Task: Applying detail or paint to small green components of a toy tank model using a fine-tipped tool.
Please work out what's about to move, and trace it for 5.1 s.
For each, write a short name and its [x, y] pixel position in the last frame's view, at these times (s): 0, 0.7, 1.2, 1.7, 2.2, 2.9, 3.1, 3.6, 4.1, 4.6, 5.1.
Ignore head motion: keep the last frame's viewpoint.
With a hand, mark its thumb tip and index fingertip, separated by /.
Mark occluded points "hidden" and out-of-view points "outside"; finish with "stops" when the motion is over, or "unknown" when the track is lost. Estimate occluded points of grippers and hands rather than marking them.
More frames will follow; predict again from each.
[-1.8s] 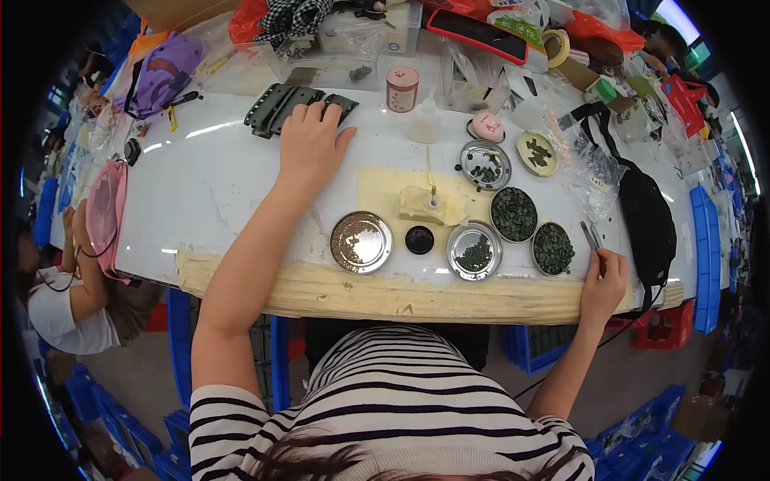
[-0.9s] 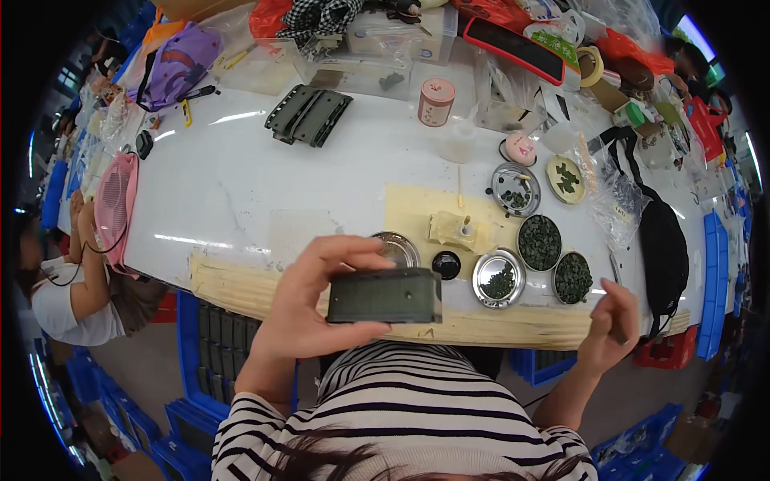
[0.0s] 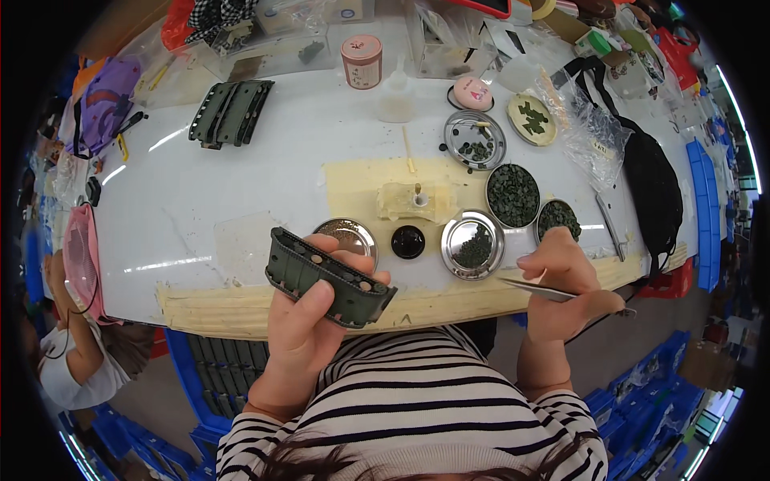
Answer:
green toy tank model: [330, 280] [339, 271] [347, 275] [404, 303] [406, 321] [389, 282] [386, 278] [382, 275] [376, 272] stops
metal tweezers: [563, 295] [517, 250] [510, 258] [503, 276] [478, 267] [482, 300] [475, 295] [475, 293] [477, 280] [474, 286] [473, 290]
left hand: [318, 289]/[328, 237] [347, 274]/[318, 215] [333, 278]/[330, 246] [380, 278]/[405, 297] [369, 277]/[394, 311] [367, 272]/[388, 287] [369, 272]/[387, 283] [368, 272]/[386, 278] [373, 278]/[387, 271] stops
right hand: [596, 295]/[524, 256] [478, 246]/[478, 238] [469, 252]/[472, 241] [457, 289]/[436, 292] [425, 286]/[409, 294] [430, 300]/[407, 283] [422, 295]/[403, 279] [420, 292]/[401, 276] [426, 282]/[406, 272] [426, 288]/[403, 272] [423, 289]/[401, 276]

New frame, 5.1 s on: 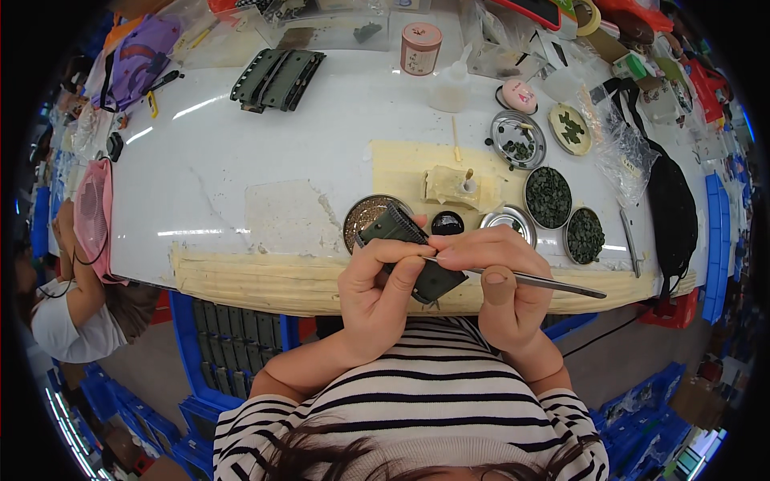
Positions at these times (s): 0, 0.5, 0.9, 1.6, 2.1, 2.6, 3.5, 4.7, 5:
green toy tank model: [411, 254] [413, 255] [360, 248] [351, 240] [370, 245] [370, 245] [369, 247] [383, 254] [383, 255]
metal tweezers: [517, 277] [529, 258] [521, 251] [514, 256] [521, 277] [516, 279] [507, 287] [500, 327] [502, 328]
left hand: [415, 263]/[427, 252] [414, 266]/[414, 224] [358, 250]/[347, 200] [346, 235]/[344, 202] [366, 237]/[365, 204] [367, 236]/[367, 205] [367, 239]/[369, 207] [372, 247]/[378, 206] [373, 249]/[376, 207]
right hand: [470, 271]/[448, 256] [509, 247]/[472, 248] [482, 235]/[475, 232] [475, 241]/[472, 231] [470, 271]/[451, 257] [461, 270]/[444, 258] [453, 272]/[439, 257] [451, 313]/[446, 285] [455, 312]/[448, 283]

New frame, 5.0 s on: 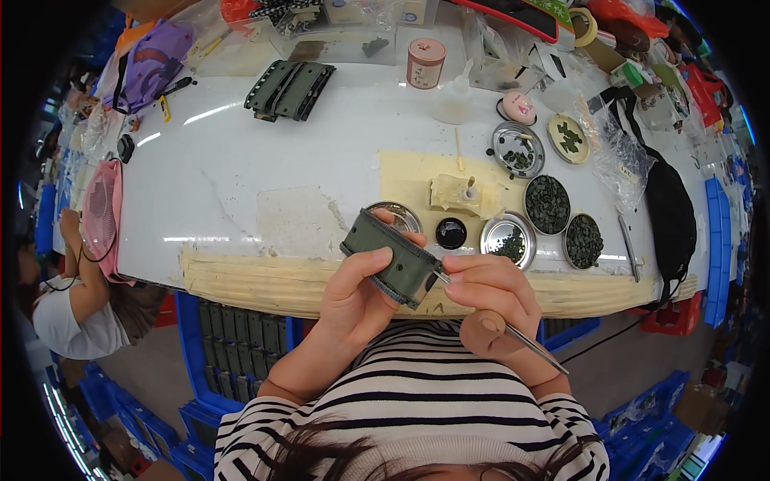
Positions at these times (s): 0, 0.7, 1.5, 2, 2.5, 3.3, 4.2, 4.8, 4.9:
green toy tank model: [390, 257] [388, 260] [365, 238] [372, 228] [363, 216] [311, 228] [394, 255] stops
metal tweezers: [503, 325] [500, 329] [532, 277] [514, 299] [492, 321] [425, 242] [476, 269] [457, 312] [452, 313]
left hand: [380, 252]/[383, 213] [375, 253]/[380, 216] [335, 231]/[365, 185] [319, 206]/[374, 181] [311, 199]/[377, 197] [310, 228]/[293, 190] [378, 233]/[401, 259] [371, 236]/[397, 248] [374, 238]/[399, 247]
right hand: [457, 310]/[451, 282] [460, 312]/[449, 290] [499, 270]/[483, 250] [471, 285]/[468, 262] [432, 310]/[437, 281] [395, 245]/[398, 234] [426, 263]/[412, 252] [407, 299]/[407, 261] [407, 301]/[403, 264]

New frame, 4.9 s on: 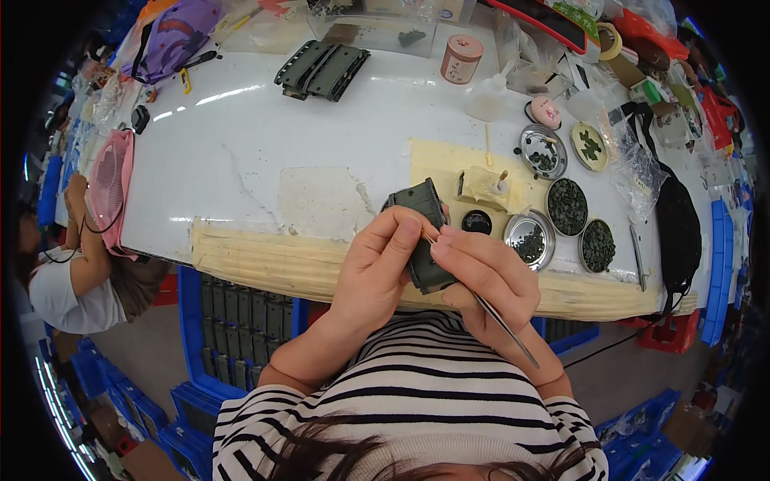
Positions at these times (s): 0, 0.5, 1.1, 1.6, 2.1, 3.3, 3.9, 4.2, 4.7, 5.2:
green toy tank model: [423, 236] [423, 238] [432, 243] [401, 221] [388, 224] [406, 225] [405, 223] [410, 226] stops
metal tweezers: [482, 301] [482, 306] [519, 267] [530, 256] [525, 256] [513, 298] [502, 308] [496, 322] [497, 323] [536, 317]
left hand: [408, 221]/[431, 232] [408, 223]/[430, 238] [416, 224]/[438, 218] [406, 227]/[397, 181] [387, 224]/[382, 178] [399, 213]/[406, 190] [395, 214]/[408, 189] [399, 218]/[411, 187] [400, 216]/[416, 186] [365, 192]/[412, 179]
right hand: [435, 287]/[439, 248] [433, 297]/[437, 250] [486, 254]/[467, 241] [499, 235]/[497, 229] [497, 235]/[495, 229] [472, 282]/[456, 264] [458, 289]/[450, 269] [447, 307]/[447, 277] [458, 324]/[448, 279] [504, 322]/[497, 286]

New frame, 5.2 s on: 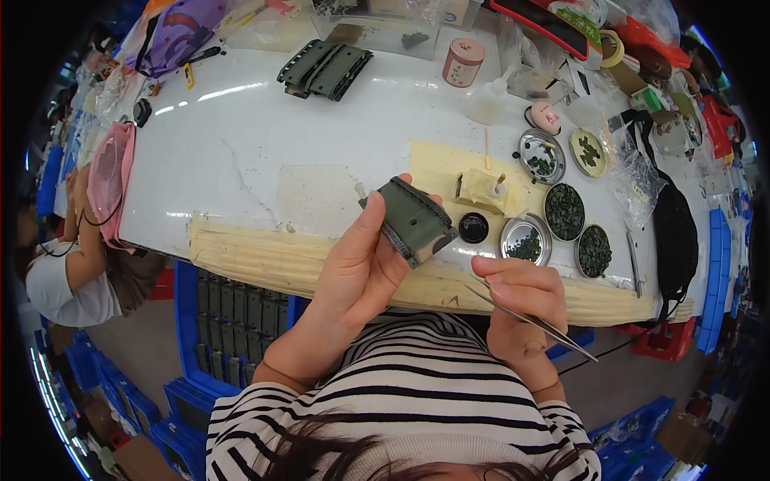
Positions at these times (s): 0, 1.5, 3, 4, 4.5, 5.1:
metal tweezers: [531, 320] [493, 330] [516, 319] [495, 337] [492, 335] [522, 315]
left hand: [364, 191]/[411, 180] [393, 188]/[413, 149] [391, 189]/[425, 161] [364, 185]/[415, 178] [363, 188]/[410, 175] [385, 207]/[382, 144]
right hand: [499, 323]/[493, 287] [443, 330]/[450, 285] [463, 317]/[475, 272] [442, 324]/[455, 277] [444, 315]/[454, 275] [469, 334]/[473, 274]

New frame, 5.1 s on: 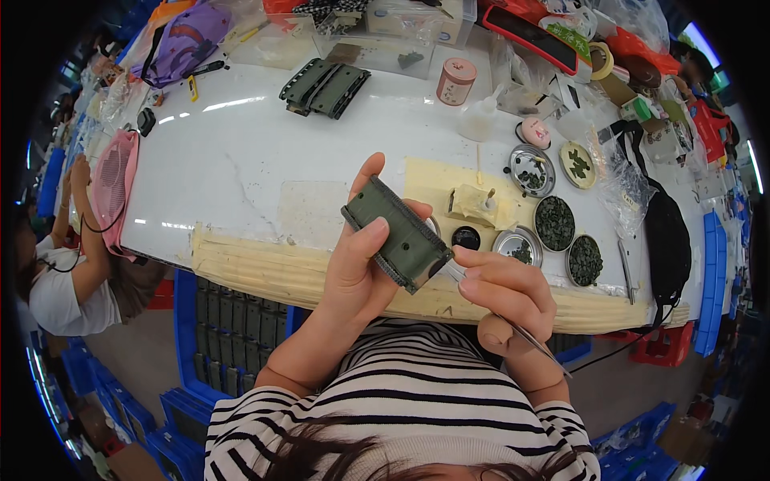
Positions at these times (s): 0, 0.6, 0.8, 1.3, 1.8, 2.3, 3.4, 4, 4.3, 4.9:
green toy tank model: [396, 234] [397, 236] [397, 238] [399, 239] [404, 242] [404, 241] [408, 238] [402, 203] [405, 204] [417, 222]
left hand: [380, 221]/[378, 161] [384, 232]/[377, 162] [386, 233]/[372, 166] [387, 232]/[365, 170] [389, 230]/[373, 175] [386, 232]/[382, 172] [364, 210]/[398, 174] [345, 180]/[415, 196] [347, 178]/[419, 195] [367, 191]/[417, 213]
right hand: [460, 339]/[463, 282] [445, 323]/[458, 279] [453, 309]/[459, 277] [462, 308]/[462, 272] [468, 311]/[466, 272] [462, 323]/[463, 279] [478, 303]/[480, 278] [476, 327]/[474, 270] [470, 319]/[471, 267] [455, 306]/[467, 253]

